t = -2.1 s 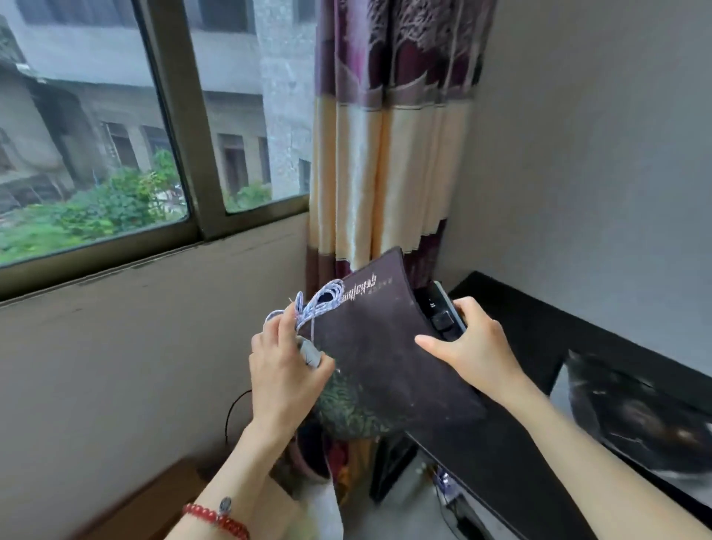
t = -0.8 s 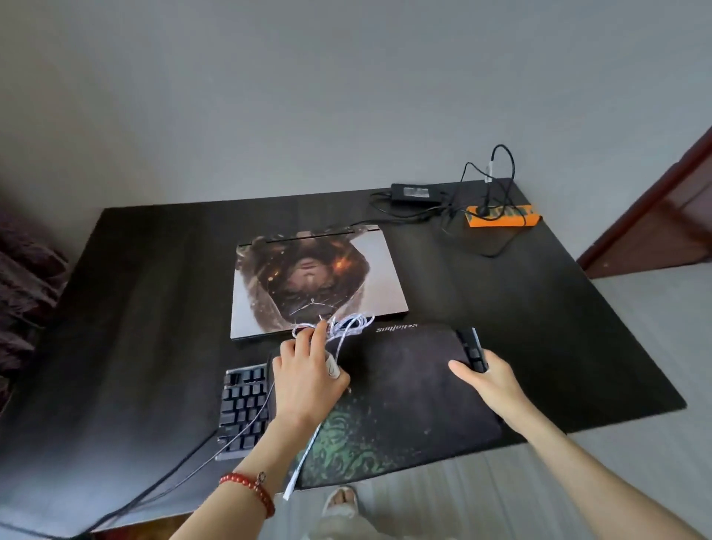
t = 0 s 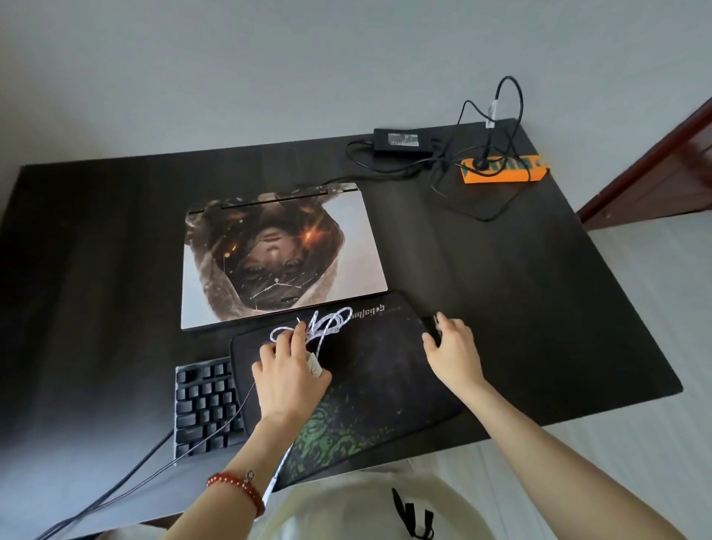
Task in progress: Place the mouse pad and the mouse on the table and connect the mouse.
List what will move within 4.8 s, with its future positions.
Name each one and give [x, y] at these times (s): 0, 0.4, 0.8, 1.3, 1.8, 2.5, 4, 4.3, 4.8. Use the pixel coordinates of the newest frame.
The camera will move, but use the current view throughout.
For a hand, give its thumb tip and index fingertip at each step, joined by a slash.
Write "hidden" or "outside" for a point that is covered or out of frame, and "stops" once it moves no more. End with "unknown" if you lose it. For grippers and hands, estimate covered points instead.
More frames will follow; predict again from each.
black and green mouse pad: [356, 384] [370, 373] [483, 305] [483, 310] [513, 295] [532, 291] stops
white wired mouse: [311, 365] [328, 351] [352, 340] [349, 358] [355, 356] [371, 356] [576, 279] [520, 287] [503, 280]
white braided mouse cable: [323, 325] [343, 307] [367, 298] [379, 295] [365, 305] [377, 301] [545, 252] [510, 225] [492, 230]
left hand: [323, 367]/[297, 321] [336, 354]/[313, 306] [368, 335]/[345, 296] [397, 318]/[376, 281] [444, 286]/[435, 263] [350, 340]/[347, 324] [479, 305]/[470, 296] [490, 297]/[476, 281] [510, 259]/[477, 245]
right hand: [425, 332]/[439, 312] [447, 319]/[454, 315] [571, 276]/[577, 267] [549, 287]/[568, 273] [592, 274]/[597, 272] [422, 327]/[412, 306] [567, 249]/[568, 229] [505, 267]/[500, 237] [529, 299]/[528, 283]

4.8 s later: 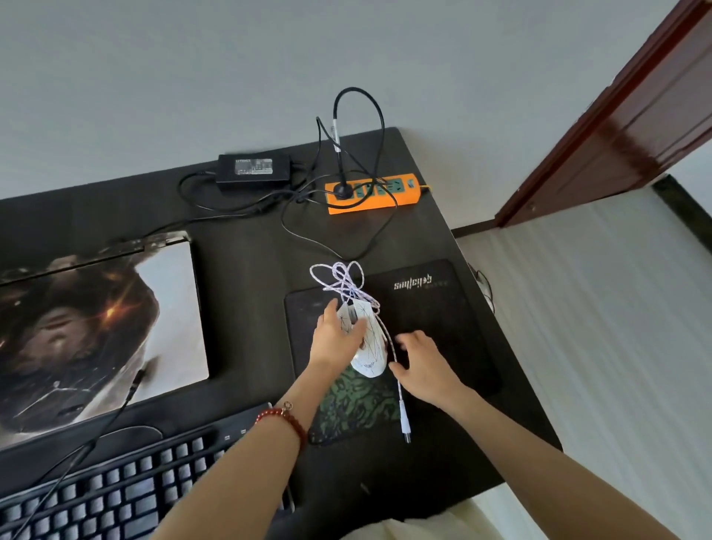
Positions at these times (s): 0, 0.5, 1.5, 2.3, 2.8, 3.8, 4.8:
white wired mouse: [365, 338] [361, 370] [366, 374] [396, 362] [409, 346] stops
white braided mouse cable: [345, 282] [348, 303] [370, 287] [372, 284] [352, 286] [375, 287] [381, 293]
left hand: [363, 318]/[334, 298] [358, 335]/[340, 332] [364, 355]/[349, 336] [376, 348]/[373, 337] [235, 298]/[237, 290] [182, 296]/[167, 280] [182, 300]/[168, 284]
right hand: [391, 361]/[396, 338] [414, 314]/[419, 306] [398, 275]/[402, 267] [453, 273]/[440, 261] [288, 205]/[298, 177] [226, 284]/[221, 274] [233, 295]/[226, 291]

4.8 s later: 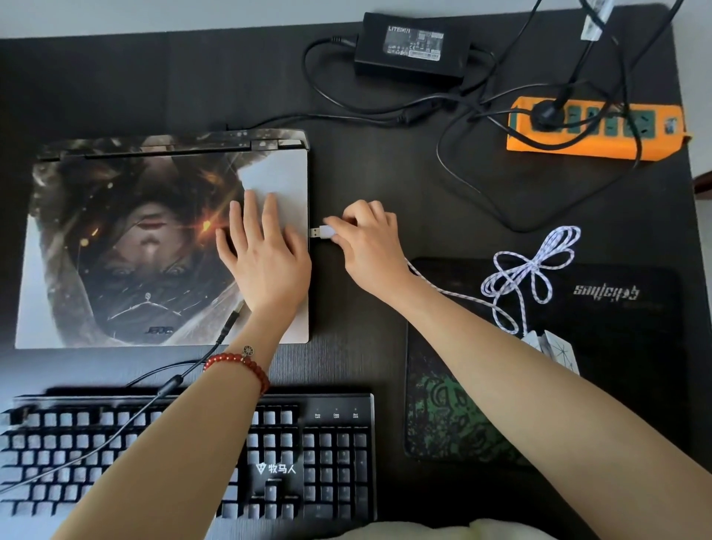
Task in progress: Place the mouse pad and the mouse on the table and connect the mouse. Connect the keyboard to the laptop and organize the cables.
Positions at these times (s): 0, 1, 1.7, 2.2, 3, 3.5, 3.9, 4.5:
black keyboard USB cable: [167, 387] [167, 387] [167, 387] [167, 387] outside [57, 250] [54, 241] [58, 238]
white braided mouse cable: [525, 273] [528, 274] [507, 264] stops
left hand: [283, 229]/[268, 201] [283, 228]/[270, 202] [300, 257]/[297, 233] [178, 377]/[185, 357] outside [23, 259]/[38, 244] [19, 247]/[37, 228] [23, 246]/[38, 229]
right hand: [343, 234]/[334, 225] [331, 234]/[327, 225] [387, 311]/[378, 284] [259, 389]/[252, 347] outside [72, 268]/[78, 241] [86, 270]/[88, 244] [71, 269]/[88, 245]

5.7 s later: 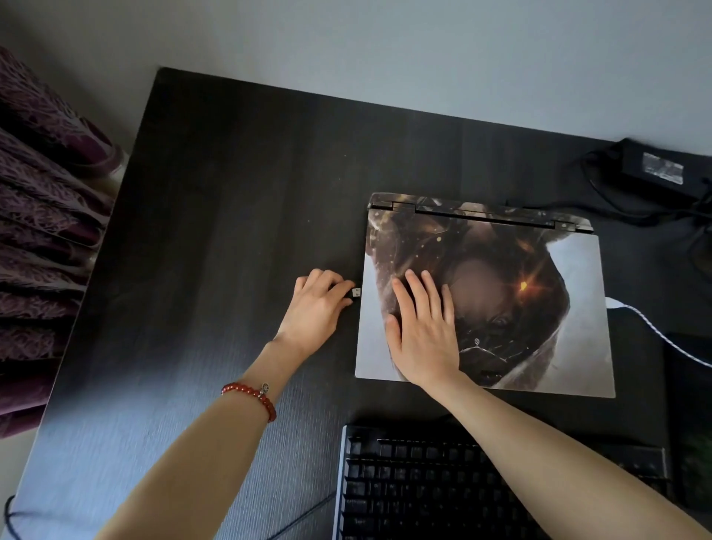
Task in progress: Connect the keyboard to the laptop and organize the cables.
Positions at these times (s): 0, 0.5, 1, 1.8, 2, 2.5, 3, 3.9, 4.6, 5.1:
black keyboard USB cable: [352, 293] [352, 290] [355, 290] [233, 387] [233, 392] [240, 387] [209, 339] [212, 337] [214, 340] [346, 289]
left hand: [340, 301]/[345, 286] [343, 297]/[348, 285] [346, 298]/[351, 284] [343, 287]/[344, 286] [345, 297]/[343, 292] [339, 297]/[341, 286] [340, 297]/[346, 287] [343, 296]/[348, 285] [346, 294]/[350, 282] [336, 284]/[343, 283]

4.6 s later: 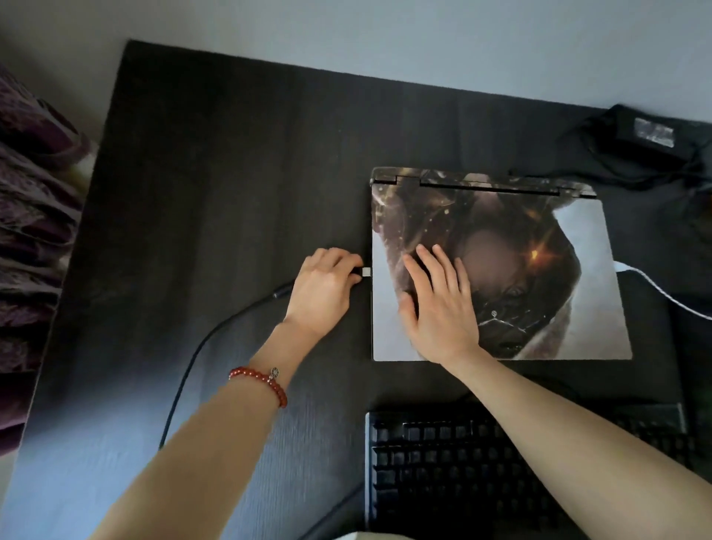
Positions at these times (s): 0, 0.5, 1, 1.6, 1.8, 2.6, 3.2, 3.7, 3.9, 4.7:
black keyboard USB cable: [214, 331] [354, 269] [360, 271] [359, 270] [360, 272] [362, 270] [361, 270] [361, 270] [231, 418] [222, 468]
left hand: [352, 275]/[355, 263] [342, 266]/[348, 265] [346, 280]/[348, 266] [344, 276]/[351, 264] [344, 278]/[351, 266] [351, 275]/[356, 264] [350, 274]/[356, 262] [356, 274]/[360, 262] [359, 272]/[355, 257] outside
right hand: [406, 290]/[409, 257] [409, 292]/[412, 261] [406, 289]/[409, 259] [404, 289]/[408, 259] [404, 289]/[408, 259] [407, 289]/[410, 260] [405, 290]/[410, 259] [405, 291]/[409, 259] [407, 290]/[410, 259] outside/[210, 508]

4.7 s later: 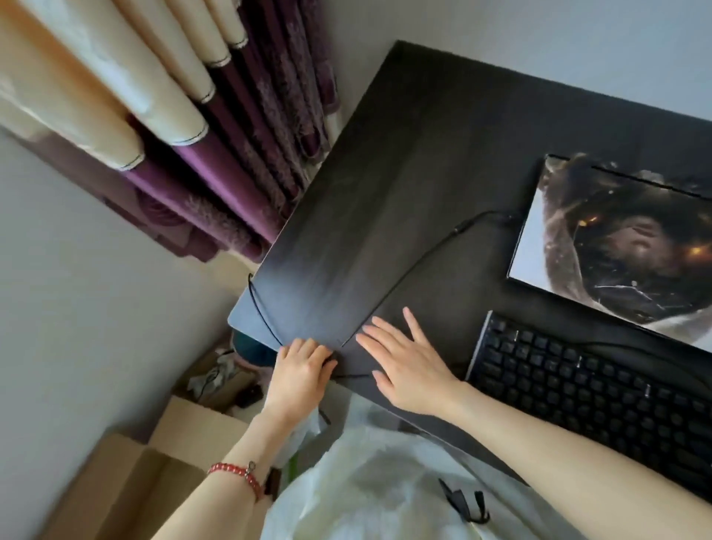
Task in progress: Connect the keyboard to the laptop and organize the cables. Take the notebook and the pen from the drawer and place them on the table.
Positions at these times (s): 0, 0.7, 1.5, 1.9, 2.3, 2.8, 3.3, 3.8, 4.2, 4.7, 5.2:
black keyboard USB cable: [373, 312] [320, 383] [429, 213] [433, 200] [392, 225] [430, 167] [416, 193] [416, 193] hidden hidden hidden
left hand: [331, 366]/[328, 362] [300, 407]/[294, 389] [378, 161]/[376, 157] [407, 125]/[412, 126] [376, 166]/[376, 162] [412, 166]/[416, 116] [428, 156]/[429, 155] outside unknown
right hand: [375, 370]/[361, 329] [336, 392]/[345, 384] [430, 237]/[436, 253] [461, 201]/[440, 196] [433, 241]/[430, 233] [460, 168]/[469, 158] [494, 187]/[496, 178] outside unknown

